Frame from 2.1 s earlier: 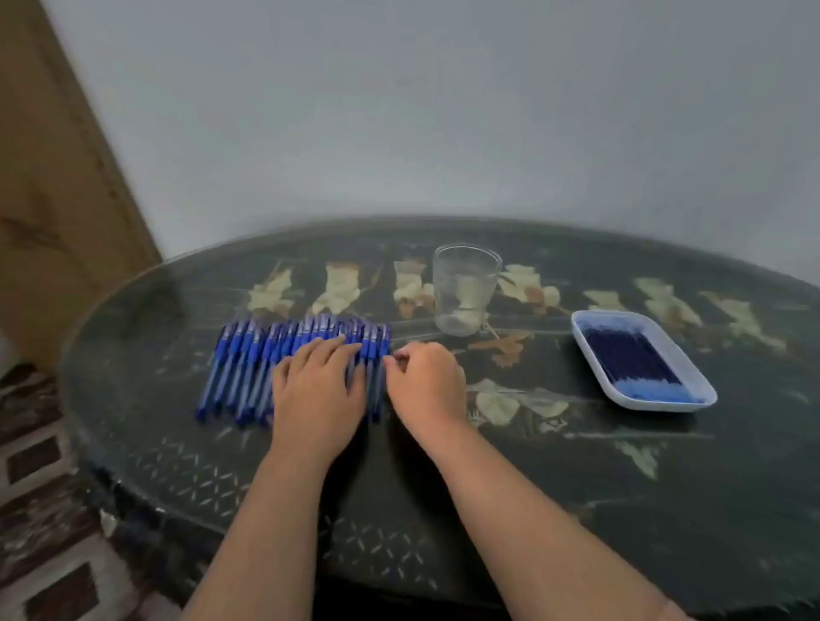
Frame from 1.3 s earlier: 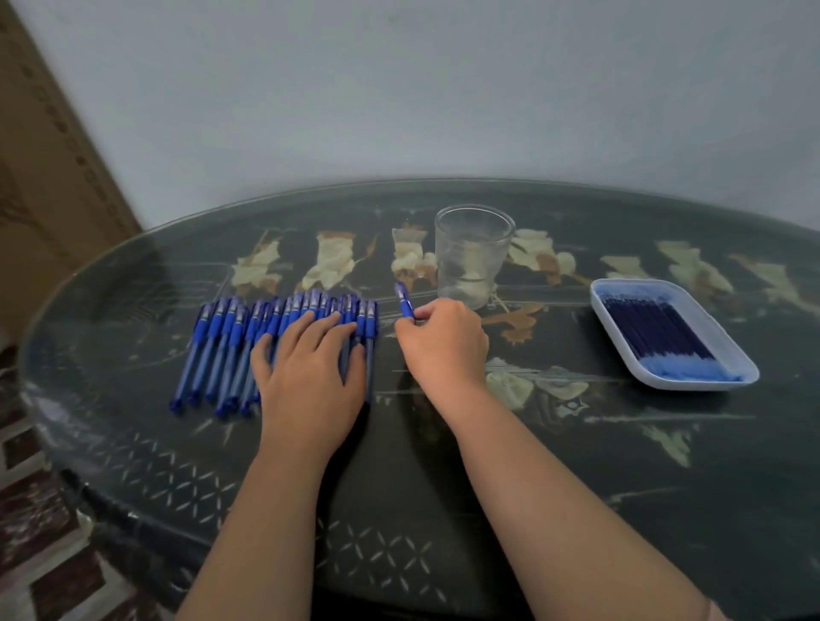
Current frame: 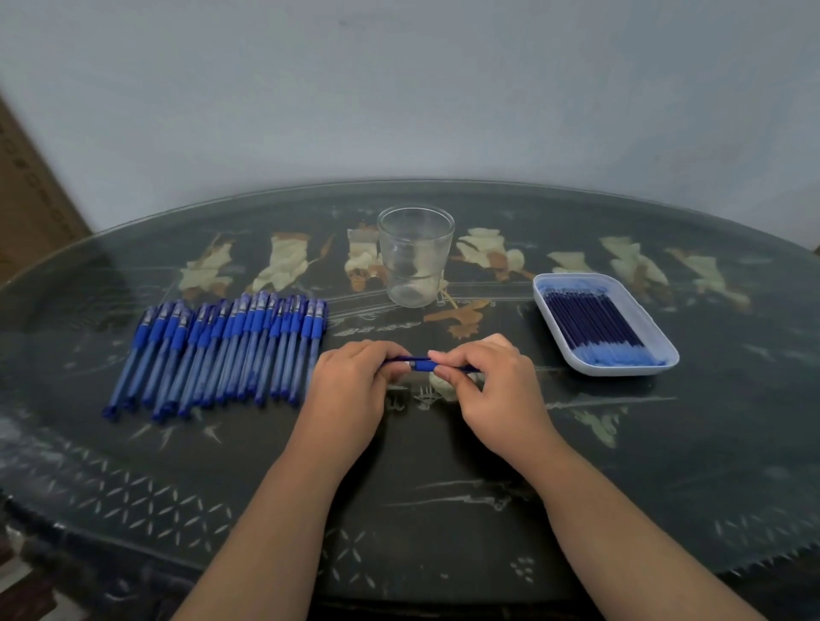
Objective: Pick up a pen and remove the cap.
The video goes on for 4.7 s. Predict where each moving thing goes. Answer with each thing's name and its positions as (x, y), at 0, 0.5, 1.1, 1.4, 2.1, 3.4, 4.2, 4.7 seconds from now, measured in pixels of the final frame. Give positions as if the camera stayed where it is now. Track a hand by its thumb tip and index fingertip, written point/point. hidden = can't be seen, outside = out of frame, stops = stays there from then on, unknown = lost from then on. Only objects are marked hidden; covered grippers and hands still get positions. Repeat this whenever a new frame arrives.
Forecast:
blue pen with rubber grip: (442, 366) (442, 368) (471, 351) stops
clear pen cap with blue clip: (398, 362) (404, 366) (392, 356) (397, 360) (417, 357) stops
left hand: (400, 364)/(409, 358) (398, 361)/(405, 370) (393, 363)/(395, 352) (403, 365)/(401, 350) (430, 352)/(438, 335) (435, 360)/(431, 336) (429, 348)/(428, 340) (432, 357)/(422, 329)
right hand: (436, 373)/(426, 361) (437, 373)/(428, 365) (460, 355)/(452, 345) (459, 353)/(452, 341) (460, 358)/(454, 347) stops

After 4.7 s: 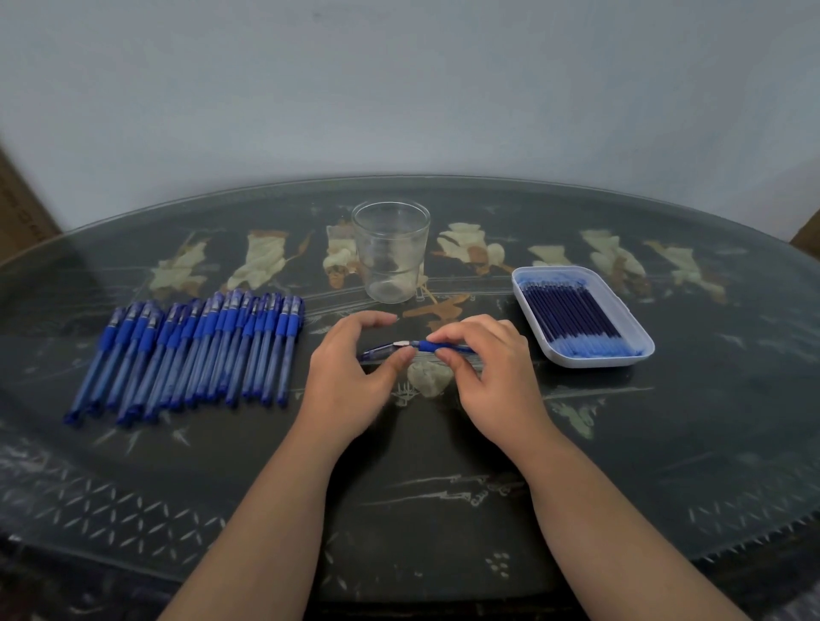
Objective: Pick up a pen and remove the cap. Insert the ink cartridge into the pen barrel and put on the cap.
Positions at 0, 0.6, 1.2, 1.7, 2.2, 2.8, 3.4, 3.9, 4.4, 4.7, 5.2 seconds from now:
blue pen with rubber grip: (448, 348) (449, 347) (452, 346) (455, 345) (457, 345) (432, 337) (427, 340) (424, 336) (417, 336) (387, 300) (389, 313)
small silver pen tip cone: (404, 343) (407, 342) (380, 332) (381, 363) (380, 366) (383, 367) (383, 367) (383, 367) (383, 367) hidden hidden
partly used blue ink cartridge: hidden hidden (409, 341) (411, 337) (414, 333) (439, 279) (459, 278) (455, 266) (519, 178) (500, 282) (508, 314)
left hand: (408, 352)/(398, 325) (398, 344)/(406, 334) (385, 341)/(380, 332) (387, 366)/(382, 348) (391, 366)/(382, 348) (435, 375)/(426, 338) (421, 369)/(427, 337) (416, 368)/(421, 334) (409, 368)/(414, 335) (392, 325)/(386, 297) (391, 339)/(387, 309)
right hand: (442, 353)/(430, 343) (442, 353)/(430, 343) (444, 352)/(434, 342) (445, 351)/(434, 338) (444, 349)/(436, 337) (431, 323)/(439, 309) (450, 295)/(454, 275) (464, 270)/(467, 233) (536, 164)/(552, 132) (504, 264)/(500, 245) (507, 297)/(505, 272)

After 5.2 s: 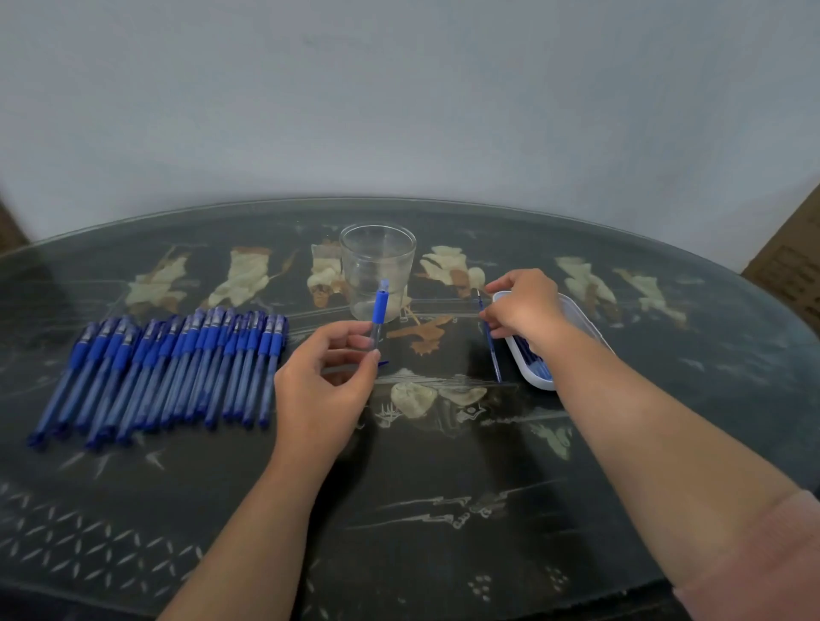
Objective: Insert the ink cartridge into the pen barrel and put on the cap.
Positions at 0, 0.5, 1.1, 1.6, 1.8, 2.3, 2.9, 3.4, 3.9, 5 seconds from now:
blue pen with rubber grip: (375, 335) (379, 336) (380, 338) (380, 339) (380, 341) (391, 333) (406, 345) (407, 349) (409, 349) (401, 349)
partly used blue ink cartridge: (489, 337) (501, 342) (501, 360) stops
full dark blue ink cartridge: hidden hidden hidden hidden hidden hidden hidden hidden (540, 336) (479, 256)
left hand: (376, 360)/(374, 331) (381, 364)/(378, 333) (381, 366)/(380, 335) (382, 368)/(379, 337) (381, 368)/(381, 338) (392, 363)/(389, 332) (405, 375)/(407, 346) (406, 378)/(408, 348) (407, 379)/(408, 350) (391, 371)/(400, 344)
right hand: (488, 320)/(486, 296) (501, 322)/(489, 299) (502, 325)/(487, 313) (482, 323)/(478, 311) (475, 318)/(479, 312) (535, 340)/(534, 340) (543, 353)/(539, 362) (533, 344)/(532, 351) (532, 346)/(520, 348) (471, 269)/(475, 251)

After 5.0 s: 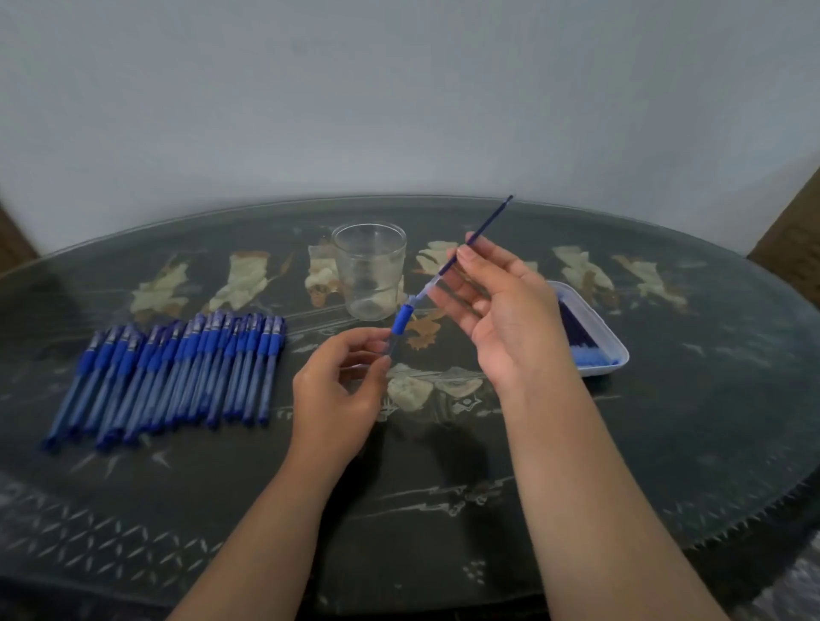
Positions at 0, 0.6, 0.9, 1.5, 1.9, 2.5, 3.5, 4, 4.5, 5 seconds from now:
blue pen with rubber grip: (392, 344) (391, 348) (381, 344) (332, 337) (340, 343) (359, 350) (366, 350) (365, 350) (365, 348) (334, 336)
small silver pen tip cone: hidden hidden hidden (365, 382) (375, 352) (394, 298) (397, 295) (391, 295) (390, 302) (344, 281)
full dark blue ink cartridge: (463, 250) (465, 248) (414, 278) (332, 335) (342, 340) hidden hidden hidden hidden hidden
left hand: (384, 367)/(390, 340) (378, 370)/(388, 342) (373, 366)/(384, 337) (333, 360)/(332, 333) (337, 365)/(341, 335) (349, 369)/(362, 343) (356, 373)/(374, 334) (356, 373)/(372, 334) (355, 372)/(370, 333) (333, 363)/(336, 321)
right hand: (455, 263)/(458, 246) (455, 266)/(464, 248) (404, 296)/(410, 285) (358, 372)/(364, 361) (375, 346)/(370, 343) (396, 303)/(387, 294) (382, 300)/(391, 300) (383, 299)/(382, 295) (388, 294)/(383, 288) (376, 355)/(361, 319)

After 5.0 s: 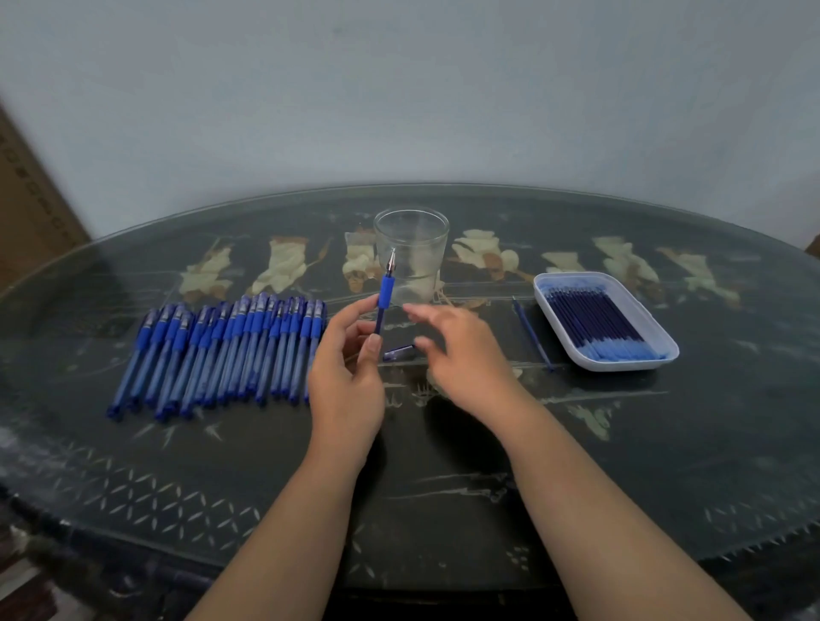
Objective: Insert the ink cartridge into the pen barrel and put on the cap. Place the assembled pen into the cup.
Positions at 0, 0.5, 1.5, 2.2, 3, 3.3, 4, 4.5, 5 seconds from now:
blue pen with rubber grip: (379, 319) (393, 324) (412, 330) (413, 332) (458, 184) (435, 231) (419, 247) stops
clear pen cap with blue clip: (400, 352) (458, 274) (437, 270) (437, 275) (493, 145) (457, 194) (442, 210) stops
small silver pen tip cone: (391, 264) (411, 270) hidden hidden hidden hidden hidden hidden hidden
left hand: (377, 345)/(382, 304) (387, 350)/(400, 311) (399, 357)/(417, 320) (401, 359)/(419, 323) (389, 350)/(393, 322) (387, 348)/(391, 321) (390, 349)/(395, 321) (254, 343)/(254, 315) (257, 368)/(251, 333)
right hand: (417, 340)/(403, 304) (462, 289)/(463, 246) (434, 284)/(442, 265) (437, 287)/(451, 288) (498, 153)/(513, 137) (457, 199)/(468, 187) (440, 217)/(451, 197) (380, 324)/(379, 316) (306, 341)/(316, 332)

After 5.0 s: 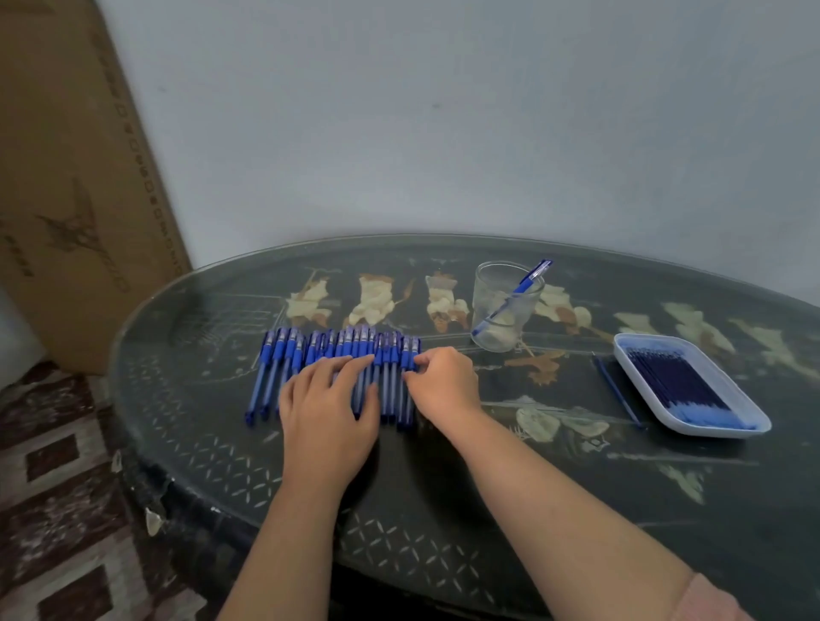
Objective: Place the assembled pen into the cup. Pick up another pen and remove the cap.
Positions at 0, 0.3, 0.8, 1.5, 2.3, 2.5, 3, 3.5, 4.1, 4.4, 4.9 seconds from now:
blue pen with rubber grip: (413, 378) (414, 379) (459, 375) (562, 401) (553, 407) (555, 407) (554, 409) (553, 409) (570, 398) (584, 393) (565, 404)
clear pen cap with blue clip: (415, 346) (414, 346) (441, 333) (514, 386) (503, 394) (504, 396) (502, 397) (505, 399) (497, 390) (501, 398) (527, 404)
left hand: (371, 392)/(367, 360) (372, 392)/(369, 363) (376, 391)/(376, 359) (506, 405)/(512, 385) (506, 409)/(510, 394) (507, 407)/(514, 397) (508, 403)/(517, 399) (501, 397)/(514, 400) (485, 381)/(493, 390) (500, 406)/(507, 397) (519, 405)/(527, 380)
right hand: (406, 372)/(412, 365) (414, 376)/(417, 361) (457, 375)/(455, 347) (566, 407)/(536, 385) (543, 412)/(528, 389) (546, 410)/(528, 390) (553, 413)/(528, 389) (565, 417)/(532, 390) (589, 404)/(553, 376) (577, 403)/(558, 375) (557, 407)/(538, 387)

